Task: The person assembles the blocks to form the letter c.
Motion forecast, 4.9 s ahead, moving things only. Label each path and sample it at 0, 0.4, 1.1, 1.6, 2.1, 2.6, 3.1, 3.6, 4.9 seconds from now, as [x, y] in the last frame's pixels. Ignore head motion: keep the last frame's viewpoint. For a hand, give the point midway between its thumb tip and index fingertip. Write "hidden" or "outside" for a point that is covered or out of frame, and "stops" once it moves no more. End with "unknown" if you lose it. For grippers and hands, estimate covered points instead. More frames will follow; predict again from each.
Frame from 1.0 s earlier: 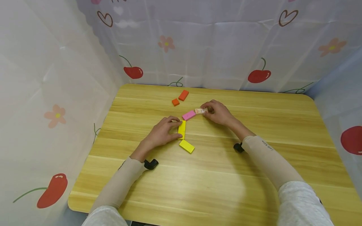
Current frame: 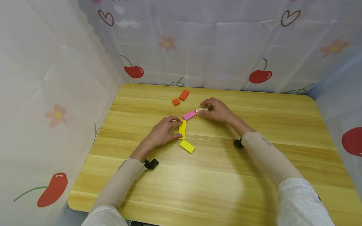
red-orange rectangular block: [184, 95] [184, 95] [183, 96] [187, 97] [198, 98] [212, 100] [218, 106] [218, 113] [211, 135]
right hand: [202, 109] [196, 101] [185, 95] [190, 97] [201, 98] [215, 100] [221, 107] [221, 113] [213, 137]

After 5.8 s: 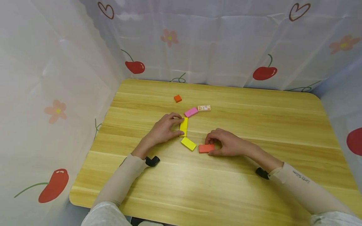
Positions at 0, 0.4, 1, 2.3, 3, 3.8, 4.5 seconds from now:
right hand: [209, 150] [208, 150] [207, 150] [212, 125] [207, 105] [188, 99] [179, 98]

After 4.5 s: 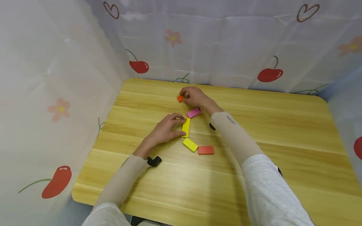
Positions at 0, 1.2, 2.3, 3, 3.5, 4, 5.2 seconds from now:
small orange square block: [180, 99] [191, 98] [210, 99] [220, 106] [224, 115] [224, 127] [221, 143]
right hand: [182, 98] [194, 98] [212, 100] [224, 107] [227, 117] [227, 128] [223, 144]

